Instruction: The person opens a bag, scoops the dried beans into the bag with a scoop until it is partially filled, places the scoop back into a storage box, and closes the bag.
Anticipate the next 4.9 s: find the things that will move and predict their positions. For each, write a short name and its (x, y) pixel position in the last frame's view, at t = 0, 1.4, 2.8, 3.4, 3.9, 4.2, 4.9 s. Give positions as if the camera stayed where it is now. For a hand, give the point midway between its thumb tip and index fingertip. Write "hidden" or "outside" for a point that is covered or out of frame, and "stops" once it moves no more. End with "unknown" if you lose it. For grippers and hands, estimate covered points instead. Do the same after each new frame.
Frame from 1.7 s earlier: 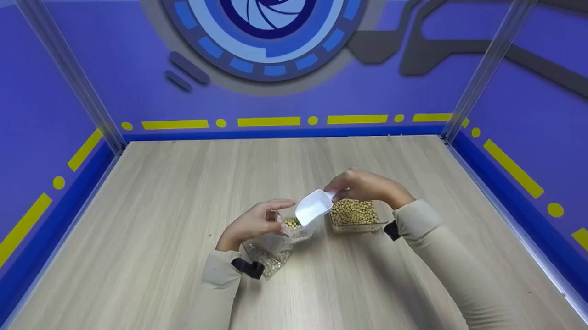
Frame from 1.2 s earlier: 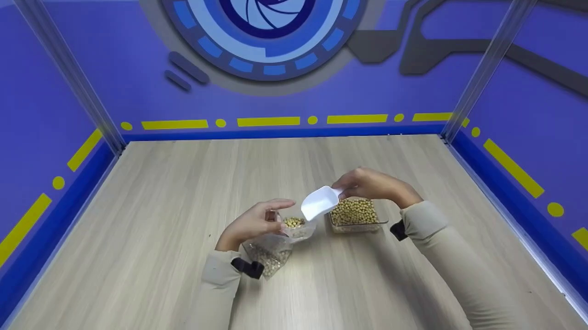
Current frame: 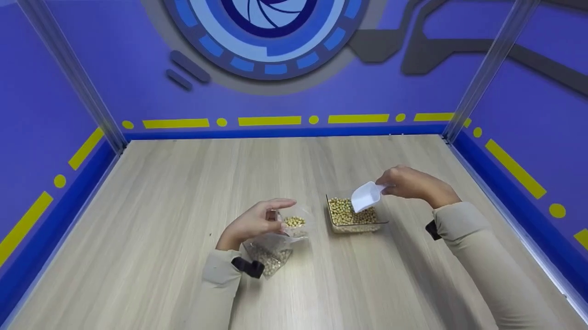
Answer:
white plastic scoop: (367, 196) (372, 197) (364, 200) (359, 202) (353, 204) (352, 207) (354, 212)
right hand: (382, 194) (387, 195) (378, 198) (372, 199) (367, 199) (367, 202) (368, 210)

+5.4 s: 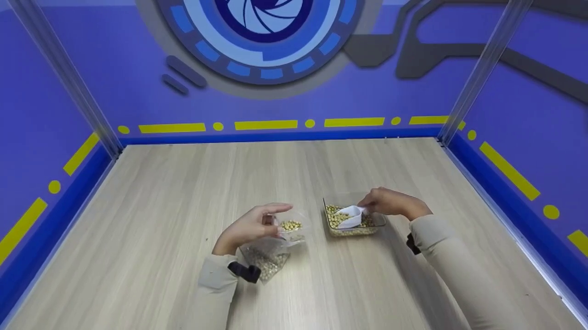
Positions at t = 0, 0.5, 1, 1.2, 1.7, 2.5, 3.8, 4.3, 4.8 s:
white plastic scoop: (350, 215) (348, 214) (348, 215) (348, 214) (349, 212) (350, 210) (350, 204) (345, 202) (337, 204)
right hand: (364, 216) (364, 219) (364, 216) (364, 215) (365, 213) (368, 210) (368, 204) (362, 204) (355, 205)

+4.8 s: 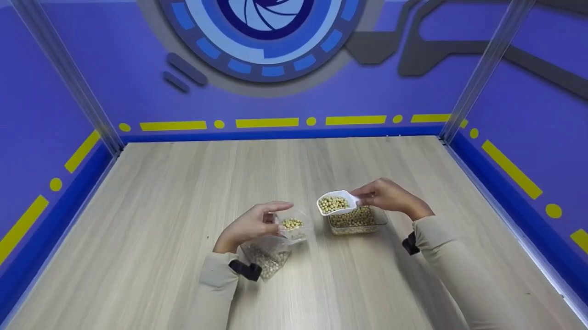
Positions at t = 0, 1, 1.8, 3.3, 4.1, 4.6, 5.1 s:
white plastic scoop: (338, 203) (321, 209) (318, 212) (317, 211) (318, 212) (317, 209) (316, 205)
right hand: (356, 203) (340, 209) (338, 210) (337, 208) (335, 207) (333, 204) (334, 199)

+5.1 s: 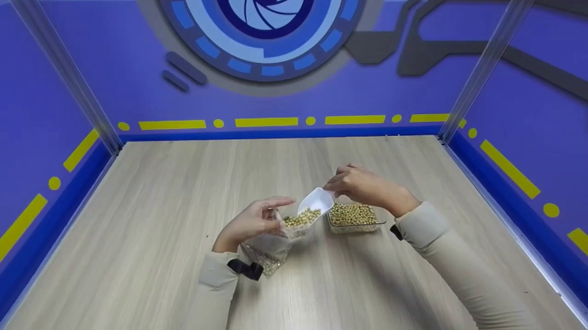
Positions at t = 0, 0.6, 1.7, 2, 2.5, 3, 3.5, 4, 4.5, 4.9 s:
white plastic scoop: (316, 204) (316, 202) (324, 199) (329, 197) (346, 198) (354, 206) (354, 211) (355, 210) (361, 208) (361, 208)
left hand: (292, 217) (291, 213) (289, 215) (286, 217) (283, 218) (283, 220) (278, 213) (277, 213) stops
right hand: (333, 198) (333, 195) (340, 195) (346, 195) (361, 200) (368, 206) (368, 211) (366, 204) (345, 197) (326, 213)

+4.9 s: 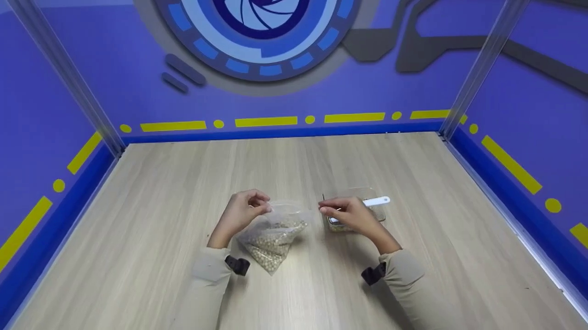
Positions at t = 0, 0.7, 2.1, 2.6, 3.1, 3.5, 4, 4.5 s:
clear zip bag of beans: (273, 237) (274, 236) (294, 221) stops
right hand: (324, 211) (314, 219) (324, 197) (331, 201) (330, 204) (329, 203) (326, 204) (324, 206)

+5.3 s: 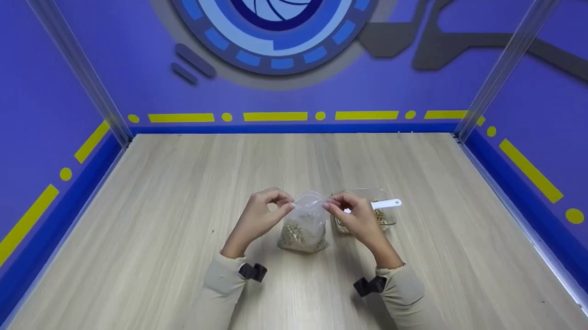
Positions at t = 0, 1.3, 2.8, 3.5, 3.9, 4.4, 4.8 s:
right hand: (328, 209) (328, 211) (322, 213) (309, 213) (308, 214) (313, 211) (321, 207)

